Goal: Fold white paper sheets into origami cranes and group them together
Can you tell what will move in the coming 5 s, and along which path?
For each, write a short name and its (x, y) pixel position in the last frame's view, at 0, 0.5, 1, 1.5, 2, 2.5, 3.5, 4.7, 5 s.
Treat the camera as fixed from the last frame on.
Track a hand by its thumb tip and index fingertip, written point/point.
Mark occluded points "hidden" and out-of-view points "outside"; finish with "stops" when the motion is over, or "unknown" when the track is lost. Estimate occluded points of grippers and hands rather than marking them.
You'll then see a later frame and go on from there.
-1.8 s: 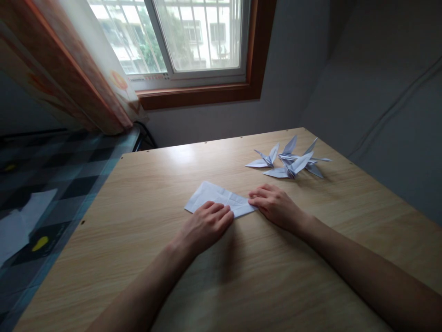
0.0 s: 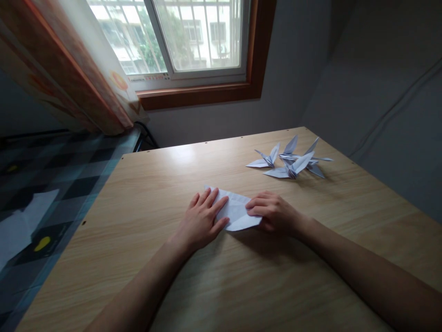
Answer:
white folded paper sheet: (234, 211) (231, 206) (232, 206) (233, 208) (233, 208) (232, 208) (224, 183) (249, 201) (242, 199)
left hand: (226, 218)/(227, 199) (226, 215)/(226, 197) (227, 223)/(236, 206) (234, 227)/(237, 205) (229, 219)/(236, 204) (234, 229)/(235, 206) (214, 195)/(213, 200) (223, 201)/(218, 195) unknown
right hand: (254, 220)/(250, 219) (249, 206)/(241, 199) (248, 208)/(240, 206) (258, 210)/(258, 215) (251, 221)/(245, 218) (252, 218)/(249, 222) (253, 205)/(258, 177) (249, 201)/(251, 206) (241, 214)/(239, 200)

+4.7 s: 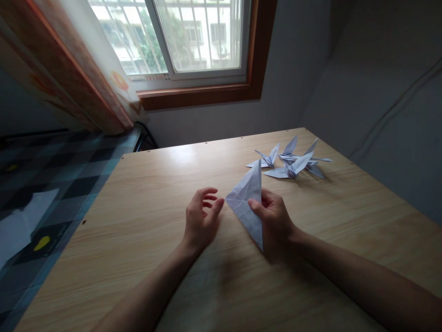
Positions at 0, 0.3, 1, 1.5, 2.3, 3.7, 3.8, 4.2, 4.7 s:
white folded paper sheet: (249, 201) (241, 199) (238, 212) (236, 212) (244, 205) (234, 214) (235, 211) stops
right hand: (248, 201)/(250, 205) (241, 213)/(239, 200) (235, 225)/(235, 192) (239, 220)/(235, 193) (244, 207)/(247, 203) (246, 216)/(241, 217) (249, 211)/(244, 209) (251, 204)/(244, 196) (246, 220)/(243, 191)

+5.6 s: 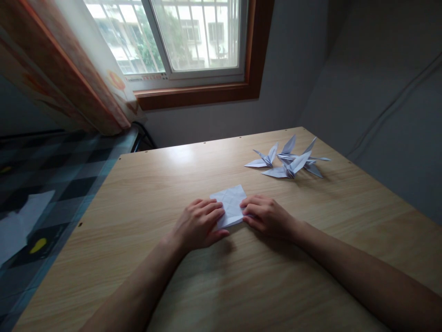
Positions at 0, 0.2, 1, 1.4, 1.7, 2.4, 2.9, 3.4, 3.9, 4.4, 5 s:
white folded paper sheet: (229, 206) (230, 205) (231, 209) (232, 209) (234, 209) (233, 210) (236, 213) (237, 212) (236, 212) (235, 212) (232, 212)
left hand: (228, 233)/(224, 216) (228, 230)/(224, 217) (223, 211)/(217, 217) (221, 209)/(217, 214) (225, 216)/(227, 217) (232, 224)/(228, 209) (228, 220)/(229, 205) (227, 222)/(231, 205) (227, 222)/(232, 205) (231, 226)/(233, 205) (232, 242)/(233, 209)
right hand: (245, 217)/(246, 219) (247, 214)/(246, 217) (241, 211)/(247, 214) (242, 211)/(248, 213) (246, 211)/(245, 208) (243, 231)/(239, 234) (257, 204)/(241, 197) (258, 209)/(243, 207) (248, 209)/(241, 211) (240, 208)/(239, 204) (235, 227)/(237, 219)

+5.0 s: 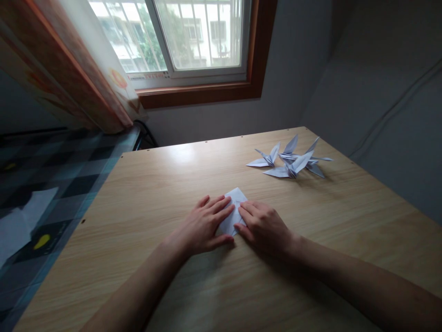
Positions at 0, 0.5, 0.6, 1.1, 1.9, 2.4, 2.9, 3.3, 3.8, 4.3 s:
left hand: (233, 241)/(234, 208) (229, 229)/(232, 210) (229, 230)/(232, 208) (229, 234)/(227, 193) (232, 239)/(222, 219) (222, 217)/(217, 223) (227, 219)/(219, 226) (222, 216)/(216, 221) (220, 220)/(234, 209) (223, 213)/(225, 212)
right hand: (236, 226)/(239, 218) (228, 236)/(235, 214) (229, 234)/(234, 207) (248, 212)/(243, 213) (251, 212)/(252, 216) (255, 203)/(254, 211) (236, 222)/(228, 222) (233, 240)/(226, 217) (238, 224)/(233, 212) (243, 225)/(241, 218)

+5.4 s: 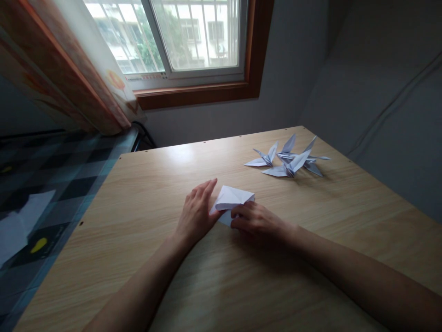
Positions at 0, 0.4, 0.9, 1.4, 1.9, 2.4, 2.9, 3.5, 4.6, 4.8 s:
white folded paper sheet: (231, 202) (229, 203) (227, 207) (226, 207) (225, 209) (222, 208) (226, 214) (229, 204) (232, 200) (233, 200)
left hand: (220, 206)/(216, 179) (224, 212)/(220, 185) (222, 211)/(219, 186) (220, 206)/(222, 204) (221, 208)/(218, 212) (210, 195)/(208, 208) (214, 200)/(216, 206) (232, 226)/(230, 215) (222, 217)/(233, 212) (226, 220)/(236, 213)
right hand: (240, 227)/(234, 228) (244, 222)/(239, 225) (245, 218)/(241, 226) (238, 223)/(236, 228) (236, 226)/(233, 228) (232, 236)/(229, 236) (252, 207)/(237, 211) (247, 212)/(243, 215) (241, 199)/(242, 178) (244, 199)/(248, 175)

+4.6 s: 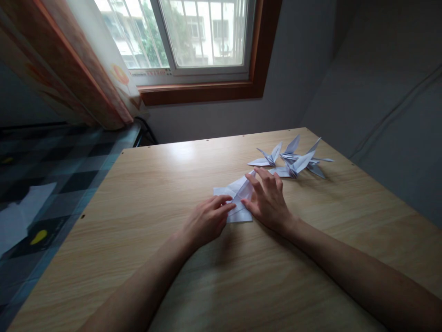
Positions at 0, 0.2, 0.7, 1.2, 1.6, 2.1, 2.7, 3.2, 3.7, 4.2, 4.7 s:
white folded paper sheet: (235, 198) (236, 198) (238, 200) (237, 220) (237, 214) (234, 212) (233, 210) (235, 209) (235, 207) (236, 206) (232, 202)
left hand: (225, 214)/(235, 210) (228, 218)/(239, 211) (235, 226)/(240, 220) (226, 208)/(228, 212) (224, 205)/(230, 206) (232, 218)/(233, 210) (231, 218)/(230, 200) (234, 224)/(229, 199) (236, 226)/(228, 194) (235, 226)/(236, 203) (241, 233)/(235, 206)
right hand: (244, 198)/(246, 177) (246, 198)/(252, 173) (248, 198)/(245, 190) (244, 203)/(242, 205) (246, 200)/(239, 204) (240, 219)/(237, 201) (238, 225)/(237, 202) (233, 233)/(241, 194) (243, 213)/(241, 187) (245, 206)/(246, 184) (243, 207)/(245, 187)

